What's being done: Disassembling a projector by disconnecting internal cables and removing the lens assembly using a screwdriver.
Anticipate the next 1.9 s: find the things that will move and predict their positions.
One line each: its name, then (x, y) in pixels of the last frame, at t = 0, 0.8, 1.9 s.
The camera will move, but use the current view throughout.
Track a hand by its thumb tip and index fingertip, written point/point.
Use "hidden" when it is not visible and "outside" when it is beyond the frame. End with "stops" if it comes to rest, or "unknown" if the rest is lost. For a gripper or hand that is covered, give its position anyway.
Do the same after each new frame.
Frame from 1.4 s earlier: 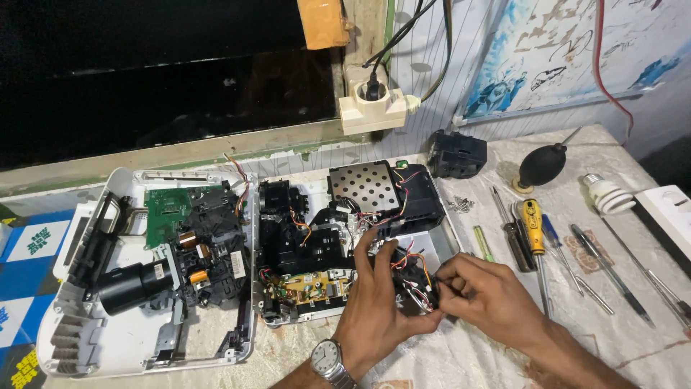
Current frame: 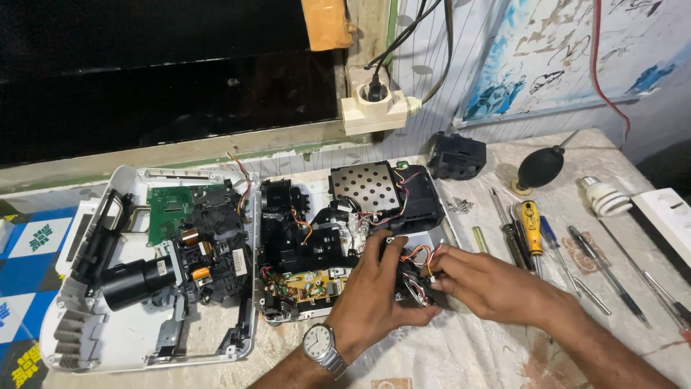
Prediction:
right hand: (438, 288)/(429, 275) (445, 298)/(442, 284) (451, 269)/(438, 261)

